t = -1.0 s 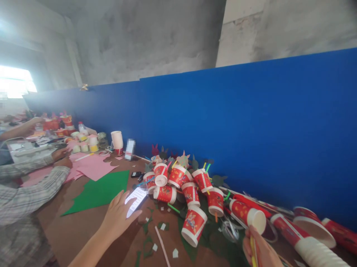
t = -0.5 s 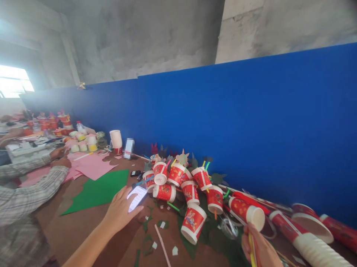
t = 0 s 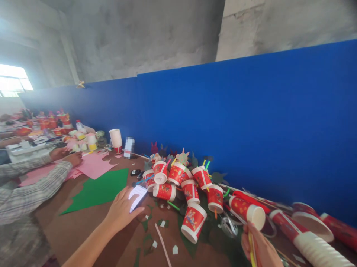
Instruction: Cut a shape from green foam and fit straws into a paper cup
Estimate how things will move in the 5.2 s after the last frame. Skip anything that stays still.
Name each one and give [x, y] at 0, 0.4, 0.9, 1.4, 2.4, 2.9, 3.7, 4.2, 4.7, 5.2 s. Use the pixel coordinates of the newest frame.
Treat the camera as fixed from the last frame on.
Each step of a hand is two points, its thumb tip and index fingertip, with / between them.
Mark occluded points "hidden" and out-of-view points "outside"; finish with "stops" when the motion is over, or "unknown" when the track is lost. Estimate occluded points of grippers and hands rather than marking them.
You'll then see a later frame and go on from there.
bunch of yellow, orange and pink straws: [252, 249] [252, 249] [252, 249] hidden [241, 240] [242, 238] [241, 227] [230, 221] [240, 227] [237, 224]
left hand: [141, 208]/[138, 196] [139, 209]/[137, 197] [133, 218]/[132, 202] [158, 239]/[161, 225] [234, 237]/[232, 226] [239, 219]/[241, 230] [231, 207]/[235, 215] [233, 211]/[233, 225] [250, 231]/[240, 244] [237, 218]/[234, 226]

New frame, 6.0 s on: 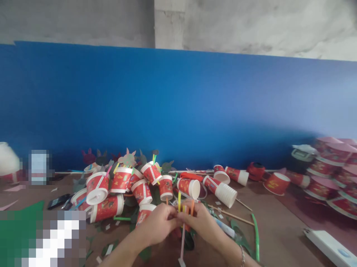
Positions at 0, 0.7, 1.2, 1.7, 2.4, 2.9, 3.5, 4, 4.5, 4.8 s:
bunch of yellow, orange and pink straws: [184, 213] [194, 200] [208, 202] [196, 217] [193, 219] [198, 209] [193, 218] [194, 221] [189, 224] [188, 215]
red patterned paper cup: hidden [155, 220] [180, 212] [181, 214] [181, 214] [182, 214] [179, 214] stops
left hand: [185, 219]/[186, 229] [158, 228]/[156, 201] [183, 229]/[184, 201] [187, 232]/[185, 204] unknown
right hand: [176, 212]/[181, 219] [191, 192]/[195, 199] [203, 197]/[202, 199] [187, 214]/[182, 214] [185, 217]/[180, 215] [188, 207]/[184, 206] [184, 217]/[178, 215] [186, 218]/[178, 214] [184, 220]/[175, 219] [180, 215]/[176, 220]

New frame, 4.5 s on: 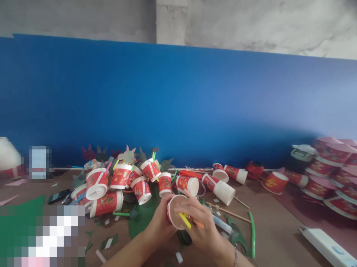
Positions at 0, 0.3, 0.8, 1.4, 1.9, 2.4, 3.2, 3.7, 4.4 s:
bunch of yellow, orange and pink straws: [187, 220] [186, 212] [189, 204] [186, 206] [184, 210] [183, 207] [188, 211] stops
left hand: [184, 223]/[176, 200] [181, 217]/[177, 199] [181, 221]/[182, 201] [183, 223]/[182, 202] [184, 227]/[184, 205] [188, 234]/[186, 204] [186, 233]/[187, 210] [186, 232]/[186, 208] [182, 230]/[184, 205]
right hand: [182, 216]/[174, 215] [179, 211]/[175, 216] [182, 205]/[180, 209] [187, 207]/[181, 208] [184, 211]/[177, 208] [185, 207]/[183, 210] [184, 207]/[186, 215] [183, 207]/[181, 214] [183, 207]/[181, 214]

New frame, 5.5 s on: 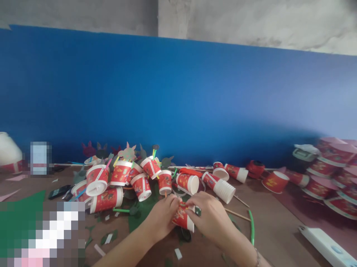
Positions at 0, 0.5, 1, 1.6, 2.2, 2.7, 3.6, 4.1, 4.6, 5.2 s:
bunch of yellow, orange and pink straws: hidden hidden hidden hidden hidden [176, 190] [188, 226] [190, 225] [190, 228] [188, 224]
red patterned paper cup: [182, 216] [181, 213] [179, 209] [178, 209] [180, 210] [177, 191] [178, 208] stops
left hand: [177, 218]/[184, 207] [168, 214]/[178, 204] [166, 209]/[175, 202] [167, 209]/[175, 203] [169, 211]/[177, 204] [174, 202]/[170, 184] [179, 212]/[177, 196] [180, 210]/[176, 197] [181, 212]/[180, 201] [179, 216]/[178, 197]
right hand: [189, 207]/[187, 211] [192, 210]/[192, 217] [188, 206]/[186, 212] [186, 206]/[183, 213] [184, 201]/[180, 203] [198, 187]/[193, 183] [181, 206]/[177, 204] [182, 210]/[176, 210] [182, 209]/[178, 208] [184, 205]/[181, 202]

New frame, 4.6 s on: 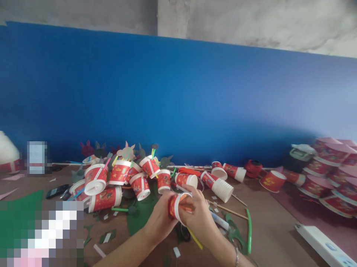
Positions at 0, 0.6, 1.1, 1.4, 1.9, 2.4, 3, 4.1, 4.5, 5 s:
bunch of yellow, orange and pink straws: [188, 226] [186, 223] [184, 221] [187, 225] [188, 224] [188, 224] [178, 210] [172, 192] [173, 194] [176, 201]
red patterned paper cup: [177, 206] [177, 205] [177, 205] [180, 209] [179, 208] [179, 209] [182, 203] [175, 197] [175, 197] [178, 203]
left hand: [179, 211]/[179, 200] [177, 214]/[177, 197] [184, 218]/[179, 196] [182, 221]/[181, 198] [180, 219]/[181, 196] [181, 221]/[182, 198] [188, 227]/[182, 195] [186, 213]/[181, 191] [183, 213]/[177, 191] [189, 228]/[184, 195]
right hand: [181, 208]/[177, 207] [183, 204]/[179, 201] [183, 203]/[185, 212] [187, 206]/[187, 212] [184, 198]/[184, 206] [186, 198]/[183, 203] [187, 189]/[187, 193] [189, 186]/[189, 191] [193, 183]/[190, 182] [184, 198]/[179, 201]

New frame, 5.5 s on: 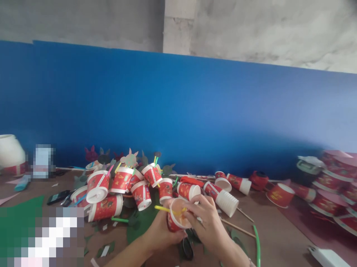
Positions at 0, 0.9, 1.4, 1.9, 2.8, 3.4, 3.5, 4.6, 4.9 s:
bunch of yellow, orange and pink straws: [176, 211] [181, 212] [182, 214] [182, 214] [181, 213] [166, 197] [166, 198] [175, 210] [177, 216]
red patterned paper cup: [178, 215] [181, 222] [182, 225] [181, 223] [181, 220] [171, 201] [172, 203] [177, 212] [179, 219]
right hand: [186, 210]/[180, 212] [189, 225]/[182, 219] [190, 222]/[188, 224] [193, 223]/[187, 224] [188, 216]/[182, 217] [197, 194]/[193, 188] [191, 197]/[186, 194] [191, 208]/[186, 203] [186, 215]/[185, 219]

